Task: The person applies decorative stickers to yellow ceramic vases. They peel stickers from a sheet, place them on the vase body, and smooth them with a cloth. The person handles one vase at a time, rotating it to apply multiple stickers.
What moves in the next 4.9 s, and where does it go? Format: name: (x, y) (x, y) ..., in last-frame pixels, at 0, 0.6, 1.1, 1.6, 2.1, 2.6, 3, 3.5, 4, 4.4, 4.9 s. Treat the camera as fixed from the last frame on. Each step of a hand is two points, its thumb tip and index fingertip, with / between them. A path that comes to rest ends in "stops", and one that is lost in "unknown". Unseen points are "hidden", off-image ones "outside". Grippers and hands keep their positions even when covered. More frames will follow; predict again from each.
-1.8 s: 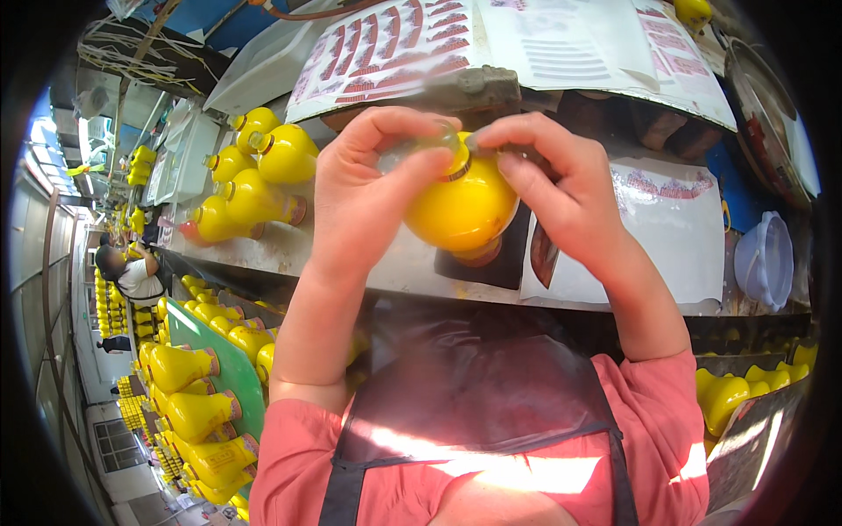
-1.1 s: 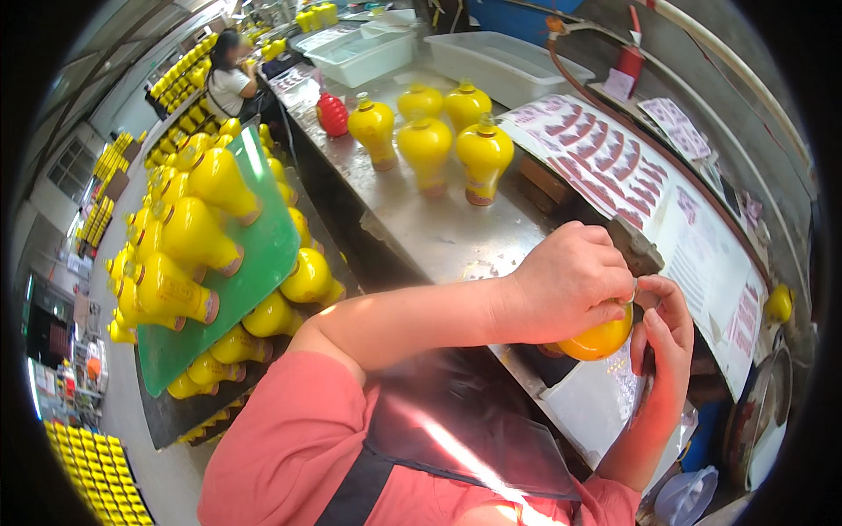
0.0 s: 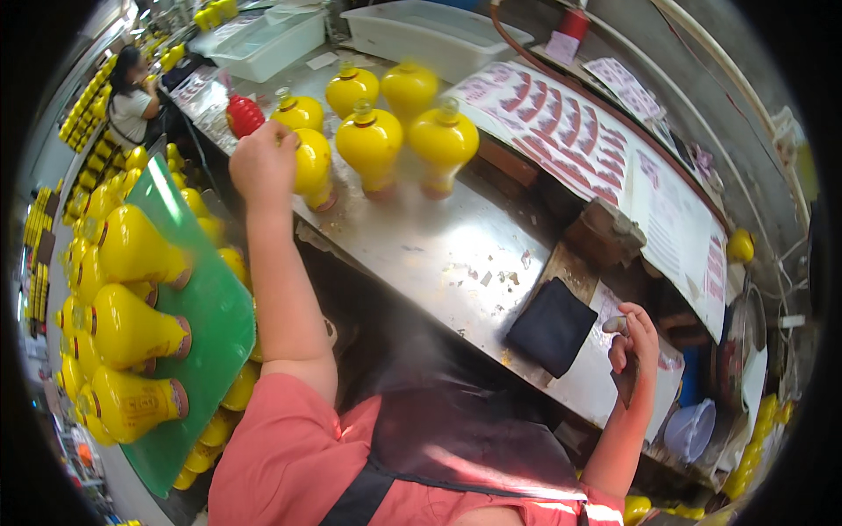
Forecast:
yellow ceramic vase: hidden hidden hidden hidden hidden (709, 473) (621, 287) (595, 275) (586, 273) stops
red patterned decal strip: (660, 356) (660, 356) (660, 356) (660, 356) (660, 356) (660, 356) (660, 356) (660, 356) (660, 356) (638, 351) (635, 353)
flat brown scraper: (625, 381) (629, 475) hidden hidden hidden (712, 509) (631, 359) (561, 359) (608, 390) (617, 409) (630, 406)
left hand: (291, 137)/(281, 138) (290, 110)/(270, 108) (604, 150)/(599, 129) (609, 154)/(606, 143) (632, 210)/(627, 194) (661, 476)/(720, 413) (614, 305)/(604, 234) (583, 288)/(566, 235) (573, 271)/(565, 233) (566, 268)/(563, 240) (567, 272)/(561, 241)
right hand: (633, 312)/(623, 306) (673, 414)/(666, 406) unknown

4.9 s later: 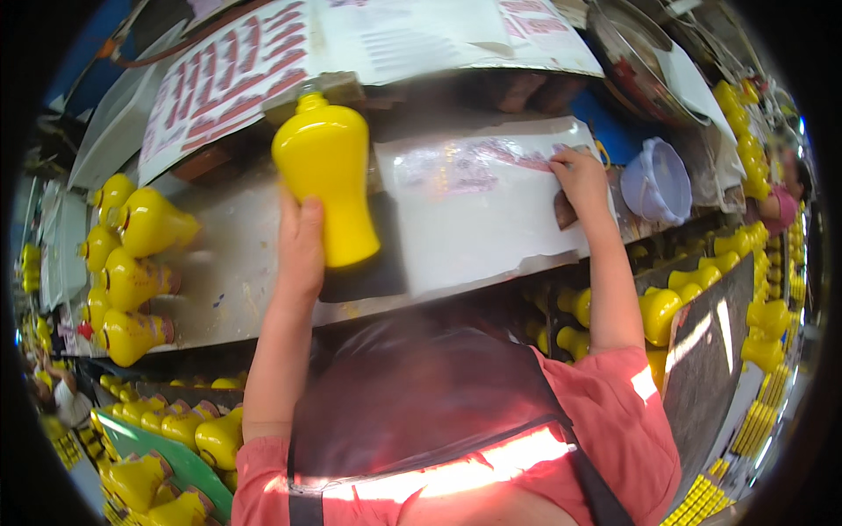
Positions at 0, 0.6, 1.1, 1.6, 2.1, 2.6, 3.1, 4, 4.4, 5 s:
yellow ceramic vase: (326, 178) (333, 175) (326, 178) (295, 195) (295, 195) (295, 195) (295, 195) (310, 179) (320, 182) (328, 178)
red patterned decal strip: (518, 158) (533, 156) (522, 170) (385, 271) (383, 250) (361, 240) (369, 239) (362, 246) (364, 240) (365, 238)
flat brown scraper: (564, 210) (579, 212) (582, 229) (530, 311) (482, 316) hidden hidden (416, 292) (432, 286) (420, 292)
left hand: (314, 196)/(300, 165) (342, 197)/(302, 157) (337, 197)/(319, 146) (362, 242)/(365, 200) (359, 261)/(364, 257) (332, 245)/(322, 256) (335, 245)/(329, 243) (350, 244)/(320, 205) (323, 232)/(318, 202) (344, 234)/(324, 202)
right hand: (552, 166)/(556, 155) (568, 167)/(572, 166) (543, 175)/(547, 179) (406, 257)/(427, 250) (394, 265)/(392, 248) (433, 222)/(425, 221) (442, 224)/(434, 217) (367, 241)/(385, 181) (385, 222)/(384, 180) (370, 236)/(385, 174)

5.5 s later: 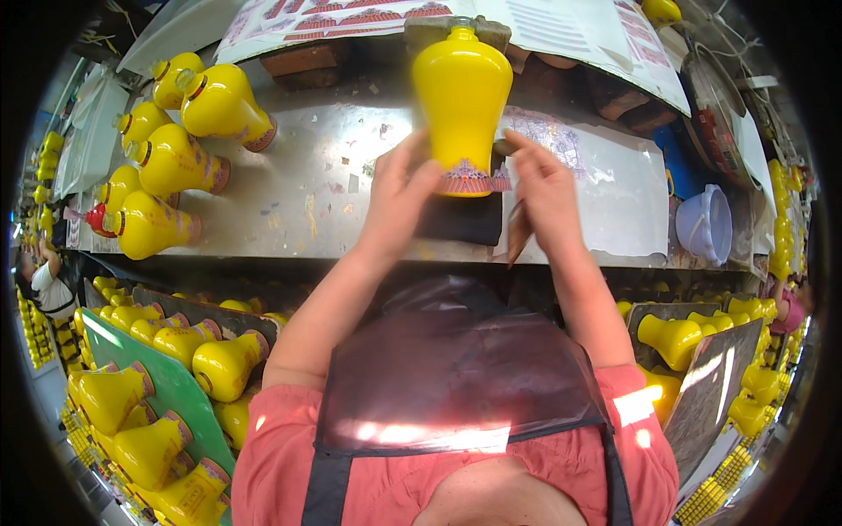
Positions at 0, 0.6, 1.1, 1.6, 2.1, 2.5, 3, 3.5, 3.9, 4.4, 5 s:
yellow ceramic vase: (460, 108) (460, 108) (461, 106) (460, 104) (462, 105) (463, 108) (466, 106) (466, 108) (466, 107) (474, 96) (474, 94)
red patterned decal strip: (464, 181) (463, 188) (462, 180) (464, 176) (468, 175) (459, 175) (460, 182) (470, 179) (470, 178) (477, 162) (483, 159)
flat brown scraper: (518, 231) (467, 166) (524, 169) (474, 289) (479, 284) (506, 180) (457, 163) (519, 155) (507, 194) (492, 242) (505, 241)
left hand: (442, 170)/(427, 132) (440, 184)/(427, 133) (408, 167)/(406, 130) (440, 221)/(431, 168) (445, 218)/(438, 163) (446, 220)/(432, 163) (443, 222)/(431, 166) (450, 225)/(435, 166) (450, 223)/(435, 165) (456, 212)/(435, 155) (455, 205)/(445, 164)
right hand: (511, 150)/(511, 135) (487, 168)/(480, 143) (530, 156)/(532, 139) (477, 243)/(496, 174) (476, 233)/(495, 161) (508, 177)/(504, 152) (480, 167)/(466, 138) (525, 151)/(530, 132) (459, 196)/(505, 125) (470, 177)/(511, 113) (476, 178)/(511, 107)

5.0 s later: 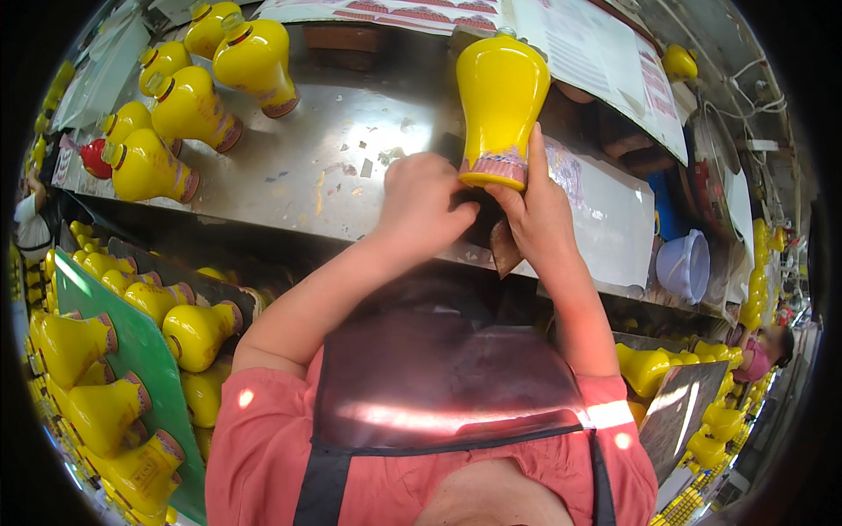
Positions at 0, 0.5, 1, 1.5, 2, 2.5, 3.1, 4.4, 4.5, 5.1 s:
yellow ceramic vase: (500, 108) (485, 112) stops
red patterned decal strip: (496, 168) (469, 180) (474, 182) (473, 184) (470, 181) (473, 183) (475, 182) (473, 179) (472, 179) (465, 173)
left hand: (463, 206)/(460, 167) (481, 187)/(483, 118) (465, 177)/(452, 110) (466, 176)/(453, 111) (468, 190)/(455, 114) (459, 162)/(450, 110) (472, 162)/(456, 109) (464, 159)/(448, 102) (464, 160)/(448, 102) (473, 180)/(451, 112)
right hand: (489, 184)/(532, 126) (488, 182)/(532, 134) (497, 172)/(498, 159) (490, 174)/(492, 155) (503, 172)/(496, 160) (503, 186)/(497, 157) (493, 170)/(487, 148) (487, 172)/(494, 139) (487, 172)/(494, 139) (494, 172)/(490, 145)

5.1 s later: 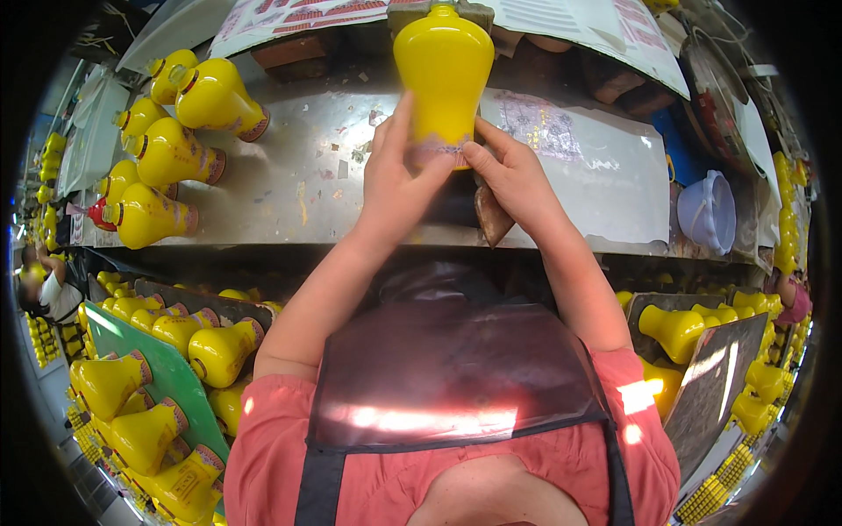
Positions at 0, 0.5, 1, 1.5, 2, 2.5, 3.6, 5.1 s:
flat brown scraper: (493, 214) (497, 141) (478, 145) (458, 149) (500, 169) (470, 179) (493, 172) (465, 124)
left hand: (446, 159)/(408, 95) (446, 162)/(407, 95) (451, 168)/(407, 101) (450, 174)/(414, 106) (446, 169)/(420, 96) (442, 167)/(411, 90) (446, 169)/(427, 94) (453, 167)/(438, 93)
right hand: (467, 145)/(462, 118) (503, 139)/(500, 121) (447, 148)/(435, 130) (485, 147)/(478, 120) (497, 157)/(509, 134) (483, 162)/(492, 142) (489, 161)/(499, 142) (467, 136)/(473, 120)

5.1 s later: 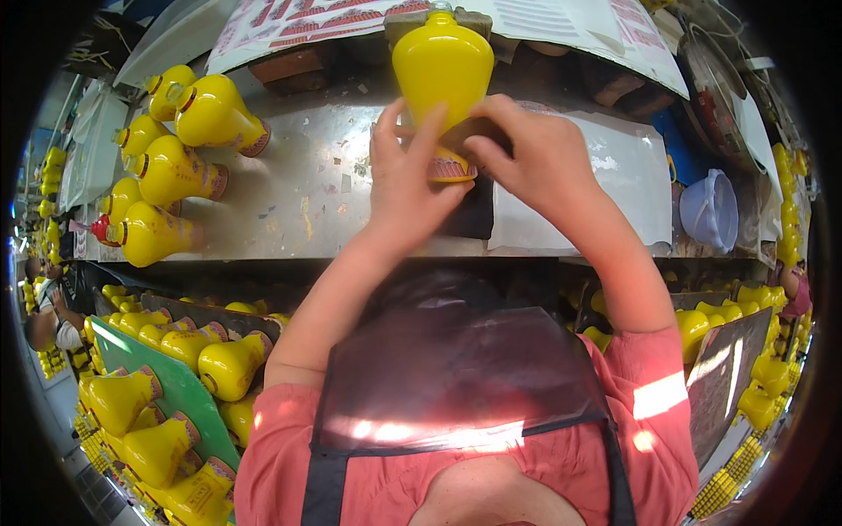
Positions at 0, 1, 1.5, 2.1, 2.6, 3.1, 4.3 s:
red patterned decal strip: (447, 167) (441, 168) (450, 168) (438, 173) (425, 163) (419, 152) (414, 153)
flat brown scraper: (467, 137) (476, 197) (503, 166) (439, 161) (457, 144) (473, 137) (469, 154)
left hand: (456, 178)/(439, 105) (446, 177)/(422, 96) (463, 183)/(419, 93) (458, 176)/(421, 95) (447, 180)/(399, 92) (439, 171)/(393, 97) (453, 168)/(413, 97)
right hand: (469, 149)/(475, 132) (482, 180)/(489, 165) (494, 155)/(497, 138) (465, 143)/(457, 128) (474, 133)/(464, 103) (486, 119)/(481, 86) (482, 143)/(484, 112)

